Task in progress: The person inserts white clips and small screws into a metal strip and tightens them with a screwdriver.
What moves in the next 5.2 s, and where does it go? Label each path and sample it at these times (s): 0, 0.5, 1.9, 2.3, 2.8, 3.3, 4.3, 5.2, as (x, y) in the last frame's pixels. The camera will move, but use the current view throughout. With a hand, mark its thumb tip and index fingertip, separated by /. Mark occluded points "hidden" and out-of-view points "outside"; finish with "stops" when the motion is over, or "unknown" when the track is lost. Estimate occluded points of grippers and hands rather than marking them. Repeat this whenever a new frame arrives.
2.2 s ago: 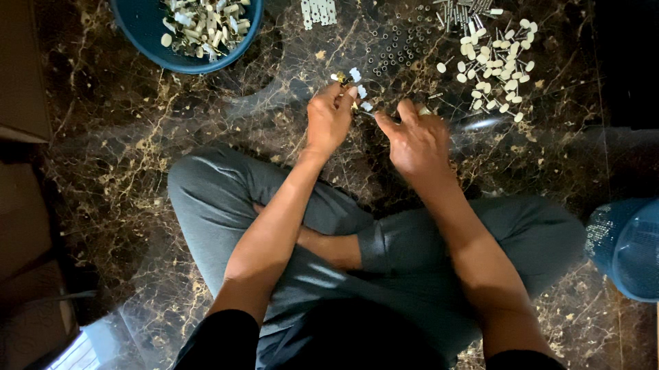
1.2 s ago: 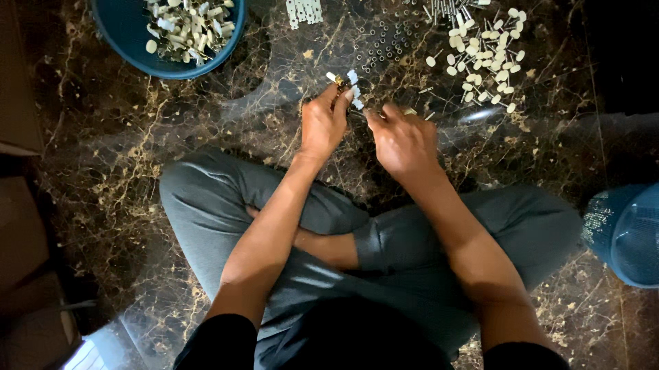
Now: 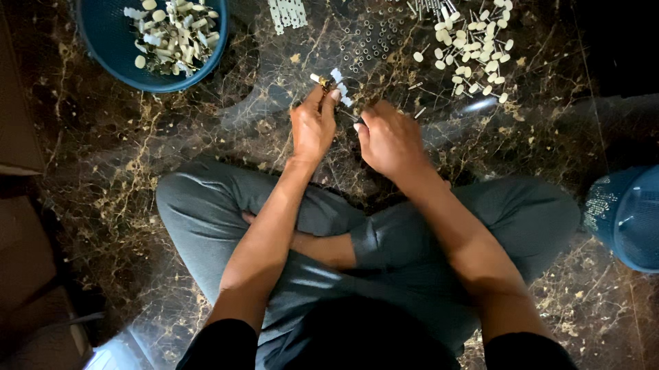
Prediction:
black-handled screwdriver: (357, 121) (360, 122) (357, 120) (357, 117) (351, 118) (348, 119) (401, 95) (401, 85)
metal strip with three white clips and pegs: (336, 88) (334, 88) (332, 85) (329, 82) (320, 79) (321, 80) (317, 77) (355, 121)
left hand: (332, 95)/(333, 90) (331, 91)/(332, 86) (332, 90)/(337, 99) (329, 90)/(336, 94) (315, 91)/(318, 89) (316, 91)/(316, 90) (310, 81)/(312, 65) (295, 82)/(352, 83)
right hand: (359, 130)/(366, 123) (359, 130)/(363, 116) (356, 128)/(364, 116) (354, 121)/(366, 125) (354, 121)/(356, 128) (356, 116)/(348, 131) (372, 108)/(381, 97) (378, 100)/(376, 102)

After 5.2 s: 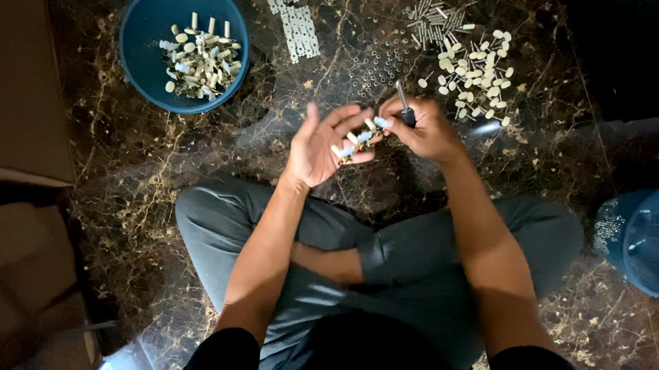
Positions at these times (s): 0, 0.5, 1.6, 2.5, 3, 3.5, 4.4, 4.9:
black-handled screwdriver: (406, 109) (390, 118) (381, 135) (381, 143) (380, 135) stops
metal strip with three white clips and pegs: (362, 141) (357, 144) (344, 135) (343, 136) (340, 136) stops
left hand: (309, 106)/(360, 107) (356, 121)/(361, 123) (335, 109)/(345, 111) (336, 109)/(346, 112) (334, 109)/(339, 113) (331, 110)/(335, 118) (331, 111)/(336, 119) (333, 109)/(336, 113)
right hand: (384, 122)/(382, 124) (369, 125)/(367, 123) (383, 133)/(378, 134) (386, 134)/(375, 141) (376, 136)/(372, 128) (377, 133)/(369, 129) (377, 131)/(369, 143) (378, 133)/(376, 142)

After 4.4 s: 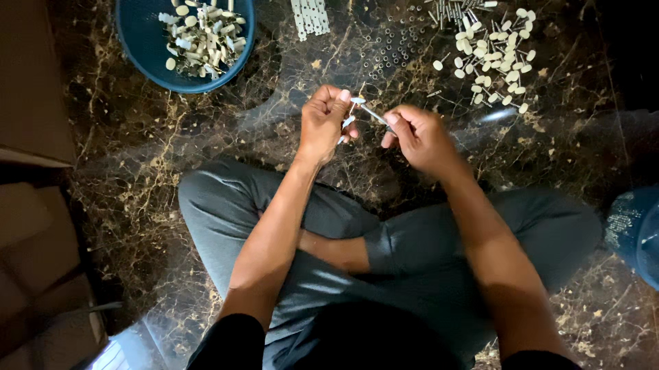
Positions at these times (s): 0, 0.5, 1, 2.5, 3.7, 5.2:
right hand: (390, 117)/(382, 129) (391, 119)/(388, 128) (392, 118)/(388, 130) (390, 110)/(389, 121) (389, 115)/(394, 111) (382, 126)/(385, 119)

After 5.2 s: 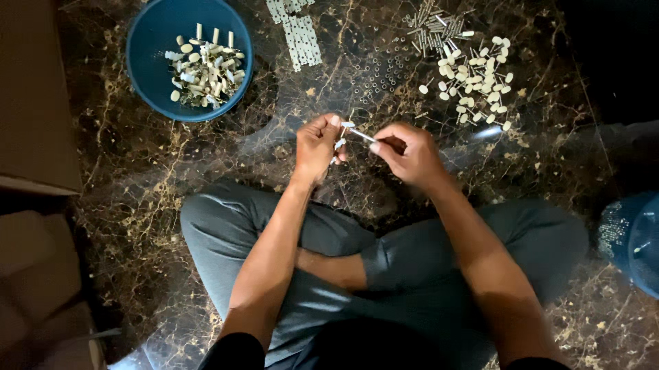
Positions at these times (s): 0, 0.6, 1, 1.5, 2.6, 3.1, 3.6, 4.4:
black-handled screwdriver: (377, 142) (377, 155) (374, 143) (358, 174) (364, 181) stops
metal strip with three white clips and pegs: (341, 142) (338, 148) (325, 133) (320, 134) (342, 158) (352, 156) (183, 67) (203, 62)
left hand: (332, 120)/(342, 125) (340, 120)/(347, 125) (319, 112)/(330, 110) (311, 104)/(331, 120) (353, 128)/(359, 149) (362, 162)/(360, 160) (195, 74)/(198, 95) (232, 82)/(211, 74)
right hand: (372, 147)/(374, 140) (380, 145)/(371, 156) (376, 142)/(372, 149) (357, 177)/(363, 176) (358, 138)/(352, 145) (363, 140)/(359, 146) (359, 137)/(356, 140) (355, 156)/(354, 156)

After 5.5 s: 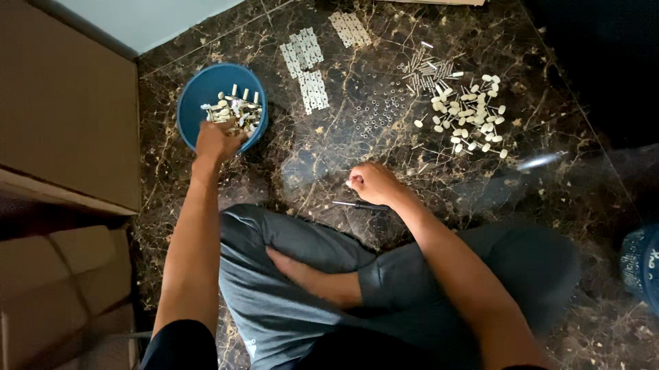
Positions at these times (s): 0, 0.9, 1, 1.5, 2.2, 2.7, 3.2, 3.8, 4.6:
perforated metal strip: (305, 94) (305, 94) (301, 92) (296, 92) (329, 153) (349, 187) (340, 167) (341, 165) (332, 159)
left hand: (250, 137)/(235, 122) (304, 108)/(306, 104) (304, 108)/(305, 106) (293, 105)/(298, 105) (343, 174)/(345, 170) (348, 186)/(355, 193) (339, 166)/(348, 173) (341, 171)/(351, 169) (334, 164)/(342, 163)
right hand: (351, 183)/(352, 185) (349, 182)/(352, 184) (350, 182)/(353, 185) (347, 174)/(350, 178) (342, 166)/(337, 162) (347, 184)/(342, 184) (446, 128)/(444, 130) (418, 133)/(417, 129) (351, 150)/(351, 139)

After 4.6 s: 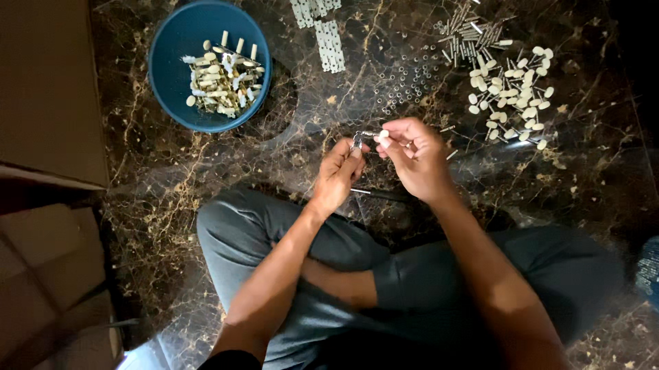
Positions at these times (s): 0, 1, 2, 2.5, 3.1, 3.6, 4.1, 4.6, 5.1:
perforated metal strip: (356, 147) (351, 154) (351, 158) (347, 158) (358, 162) (351, 150) (348, 149) stops
cream-headed tuning peg: (379, 135) (363, 152) (363, 156) (356, 156) (366, 165) (359, 158) stops
left hand: (357, 152)/(366, 151) (344, 148)/(362, 167) (343, 156)/(360, 178) (340, 153)/(361, 176) (353, 155)/(365, 178) (357, 167)/(358, 177) (344, 156)/(355, 174) (342, 146)/(360, 167) (348, 142)/(362, 167)
right hand: (385, 140)/(386, 127) (367, 158)/(364, 151) (370, 164)/(365, 153) (365, 162)/(353, 158) (368, 158)/(369, 173) (366, 154)/(367, 170) (363, 162)/(368, 164) (376, 148)/(373, 132) (363, 159)/(362, 149)

